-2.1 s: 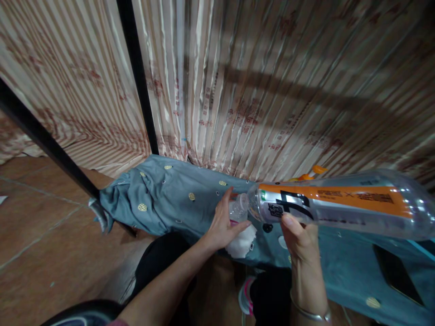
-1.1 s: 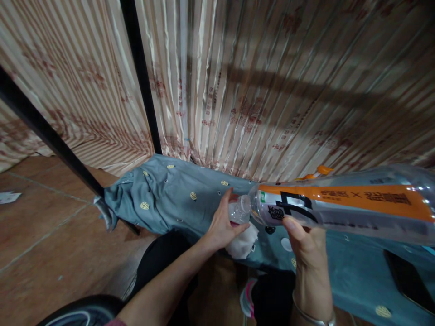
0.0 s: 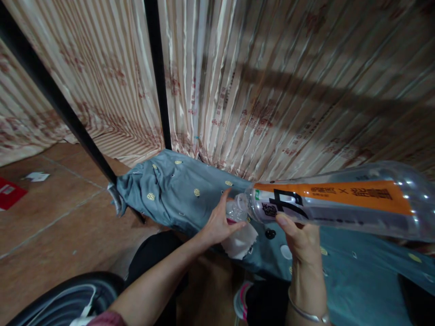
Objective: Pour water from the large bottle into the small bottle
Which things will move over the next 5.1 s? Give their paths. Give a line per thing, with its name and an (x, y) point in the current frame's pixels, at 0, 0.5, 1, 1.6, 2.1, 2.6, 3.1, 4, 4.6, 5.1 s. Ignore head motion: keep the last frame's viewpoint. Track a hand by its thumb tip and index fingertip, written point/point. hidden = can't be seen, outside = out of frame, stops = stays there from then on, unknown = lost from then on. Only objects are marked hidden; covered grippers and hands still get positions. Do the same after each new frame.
large clear bottle with orange label: (341, 202) (338, 208) (337, 209) (337, 209) (339, 209) (338, 209) (339, 211) (339, 210) (340, 210) (343, 210)
right hand: (275, 212)/(279, 209) (277, 217)/(279, 215) (280, 217)/(282, 214) (278, 218)/(278, 216) (278, 216)/(279, 213) (277, 219)/(280, 215) (279, 220)/(279, 213) (274, 221)/(280, 220) (276, 221)/(281, 216) (279, 217)/(277, 214)

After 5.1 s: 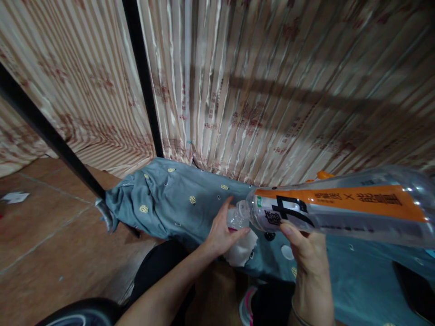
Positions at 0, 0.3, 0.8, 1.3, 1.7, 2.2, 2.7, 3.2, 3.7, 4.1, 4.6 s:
left hand: (248, 230)/(234, 197) (247, 230)/(237, 201) (247, 229)/(236, 201) (248, 229)/(237, 201) (249, 230)/(238, 201) (249, 229)/(239, 202) (250, 228)/(238, 200) (247, 225)/(237, 199) (233, 215)/(237, 201) (227, 209)/(234, 199) (223, 200)/(226, 200)
right hand: (278, 220)/(275, 216) (281, 219)/(285, 204) (282, 219)/(284, 207) (278, 223)/(278, 214) (276, 223)/(276, 211) (275, 223)/(278, 217) (275, 222)/(281, 215) (278, 221)/(287, 209) (278, 224)/(284, 214) (277, 225)/(283, 217) (274, 225)/(282, 219)

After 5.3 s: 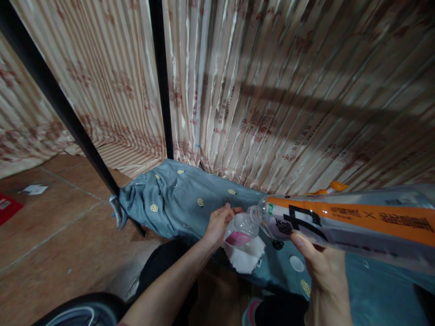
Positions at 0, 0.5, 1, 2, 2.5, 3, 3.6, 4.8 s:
left hand: (232, 202)/(233, 218) (228, 200)/(234, 214) (230, 201)/(235, 207) (257, 241)/(243, 204) (257, 241)/(240, 201) (259, 242)/(240, 201) stops
right hand: (286, 233)/(291, 225) (286, 233)/(292, 225) (288, 232)/(294, 224) (285, 232)/(293, 223) (285, 233)/(291, 228) (286, 232)/(292, 223) (287, 233)/(298, 217) (284, 232)/(290, 229)

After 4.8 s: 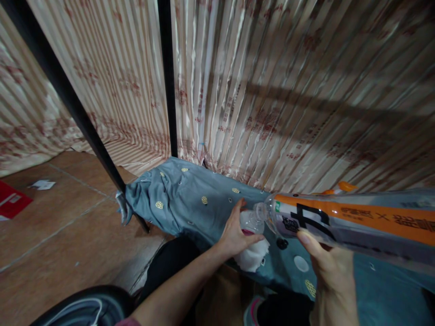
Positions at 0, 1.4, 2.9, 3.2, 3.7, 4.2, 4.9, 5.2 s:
left hand: (265, 240)/(245, 199) (264, 236)/(245, 198) (243, 213)/(244, 201) (238, 207)/(248, 205) stops
right hand: (290, 231)/(296, 228) (294, 231)/(301, 222) (293, 232)/(300, 225) (293, 231)/(301, 221) (292, 232)/(299, 225) (292, 231)/(300, 229) (294, 231)/(300, 227) (292, 230)/(301, 226)

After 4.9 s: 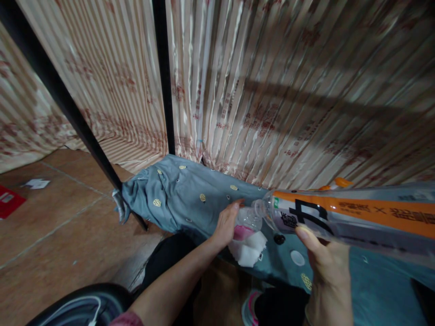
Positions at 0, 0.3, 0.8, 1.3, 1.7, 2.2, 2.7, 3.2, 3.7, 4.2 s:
large clear bottle with orange label: (352, 217) (352, 217) (350, 215) (348, 211) (350, 207) (344, 203) stops
left hand: (235, 202)/(245, 201) (236, 202)/(245, 202) (236, 203)/(246, 203) (237, 203)/(247, 203) (238, 202)/(248, 203) (239, 202)/(248, 204) (238, 203)/(248, 205) (239, 204)/(247, 205) (239, 204)/(248, 206) (243, 206)/(248, 204)
right hand: (291, 226)/(296, 222) (289, 225)/(298, 221) (291, 223)/(301, 221) (289, 219)/(301, 206) (287, 216)/(295, 217) (287, 216)/(293, 214) (286, 216)/(290, 214) (287, 216)/(291, 215) (285, 217)/(289, 216) (286, 218)/(294, 216)

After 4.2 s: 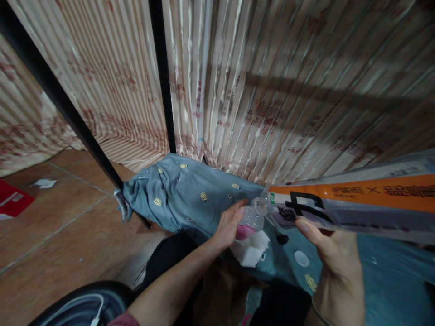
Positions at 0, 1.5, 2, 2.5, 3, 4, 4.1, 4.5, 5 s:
large clear bottle with orange label: (350, 202) (348, 203) (340, 205) (353, 203) (352, 203) (350, 204) stops
left hand: (244, 205)/(250, 203) (261, 231)/(251, 202) (261, 232)/(248, 202) stops
right hand: (289, 219)/(297, 216) (292, 217)/(299, 204) (292, 220)/(301, 217) (292, 216)/(299, 215) (292, 217)/(297, 217) (291, 216)/(298, 208) (291, 217)/(297, 211) (294, 218)/(304, 214) (293, 219)/(306, 210)

